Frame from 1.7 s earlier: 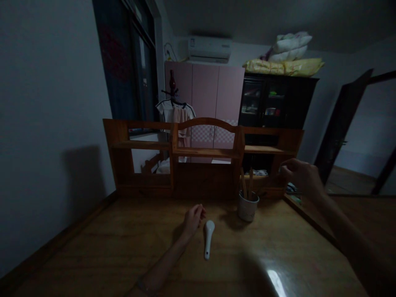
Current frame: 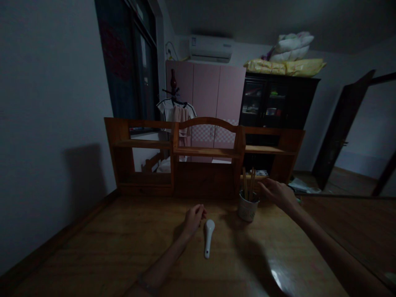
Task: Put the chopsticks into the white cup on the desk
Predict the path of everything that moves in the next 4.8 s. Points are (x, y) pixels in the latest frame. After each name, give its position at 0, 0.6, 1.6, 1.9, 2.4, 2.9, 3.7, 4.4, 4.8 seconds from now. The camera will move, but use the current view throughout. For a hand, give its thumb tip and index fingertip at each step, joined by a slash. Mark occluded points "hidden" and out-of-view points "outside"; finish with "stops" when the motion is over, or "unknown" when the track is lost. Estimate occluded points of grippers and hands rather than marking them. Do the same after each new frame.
white ceramic soup spoon: (209, 237) (209, 237) (212, 241) (210, 235) (212, 227) (216, 221) stops
left hand: (205, 205)/(206, 213) (205, 206)/(206, 212) (207, 208)/(208, 212) (212, 210)/(212, 215) (214, 210)/(217, 218) (213, 210)/(217, 218) (215, 214)/(216, 216) (210, 208)/(209, 209) (214, 212)/(210, 207)
right hand: (261, 185)/(263, 187) (231, 211)/(227, 210) (217, 234)/(209, 234) (218, 229)/(212, 230) (221, 224)/(214, 222) (222, 222)/(217, 221) (220, 224)/(218, 224) (217, 230)/(214, 222) (219, 228)/(214, 218)

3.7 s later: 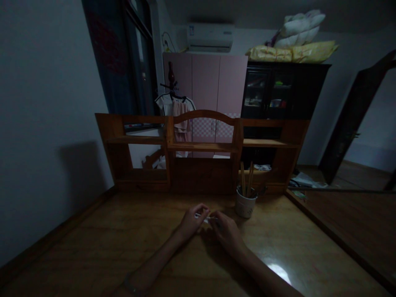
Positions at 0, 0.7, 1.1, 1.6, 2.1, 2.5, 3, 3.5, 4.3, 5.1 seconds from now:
left hand: (209, 210)/(210, 212) (204, 205)/(203, 205) (207, 208)/(205, 204) (206, 208)/(204, 200) (204, 205)/(205, 201) (206, 210)/(205, 200) (203, 207)/(204, 199) (201, 206)/(203, 199) (199, 204)/(202, 199) unknown

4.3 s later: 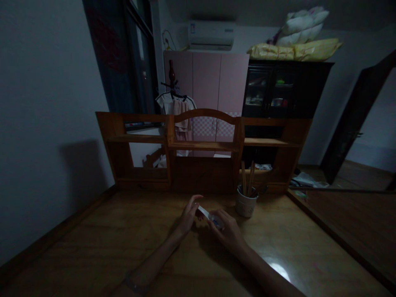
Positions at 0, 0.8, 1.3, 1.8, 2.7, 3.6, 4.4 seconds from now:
white ceramic soup spoon: (210, 217) (210, 216) (210, 216) (209, 216) (206, 215) (257, 183) (245, 194)
right hand: (212, 222)/(210, 216) (212, 221)/(210, 216) (213, 221)/(210, 217) (210, 223)/(209, 217) (209, 224)/(208, 220) (259, 178)/(261, 178) (244, 194)/(249, 199)

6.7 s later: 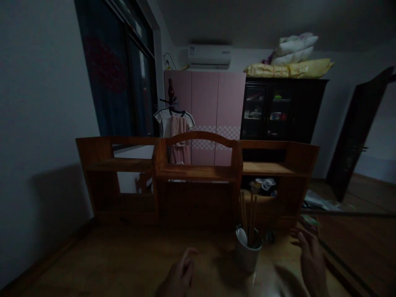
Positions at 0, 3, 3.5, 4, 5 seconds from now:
white ceramic soup spoon: (241, 237) hidden hidden hidden (201, 255)
white perforated utensil cup: (247, 252) (226, 275) (225, 274) (223, 274) (232, 265)
bunch of wooden chopsticks: (249, 218) (196, 238) (186, 259) stops
left hand: (196, 261)/(197, 254) (208, 272)/(211, 260) (202, 264)/(207, 257) unknown
right hand: (301, 238)/(295, 232) outside/(229, 255) (236, 292)/(231, 254) (238, 286)/(230, 255) (247, 277)/(233, 256)

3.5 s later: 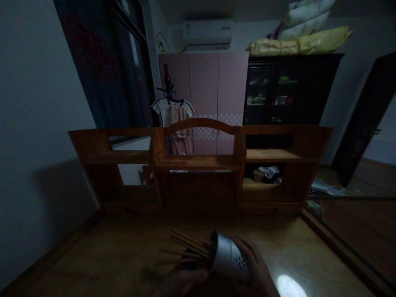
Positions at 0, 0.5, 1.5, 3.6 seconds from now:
white ceramic soup spoon: hidden hidden (204, 241) (132, 256)
white perforated utensil cup: (229, 258) (227, 258) (235, 250) (238, 253)
bunch of wooden chopsticks: (189, 247) (188, 246) (187, 245) (117, 262)
right hand: (240, 275)/(235, 241) (242, 270)/(234, 242) (251, 262)/(236, 243) (254, 265)/(240, 239)

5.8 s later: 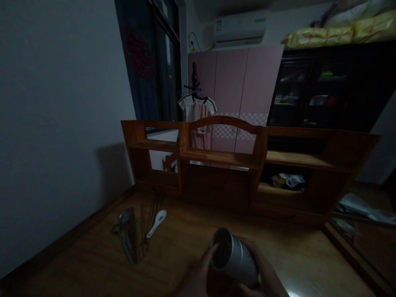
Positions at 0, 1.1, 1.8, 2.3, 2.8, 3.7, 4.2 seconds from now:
white perforated utensil cup: (234, 258) (173, 201) stops
right hand: (239, 282)/(239, 239) (247, 259)/(241, 239) (256, 258)/(248, 250) (262, 257)/(264, 267) (256, 266)/(257, 273) (266, 246)/(280, 262) (283, 238)/(287, 252)

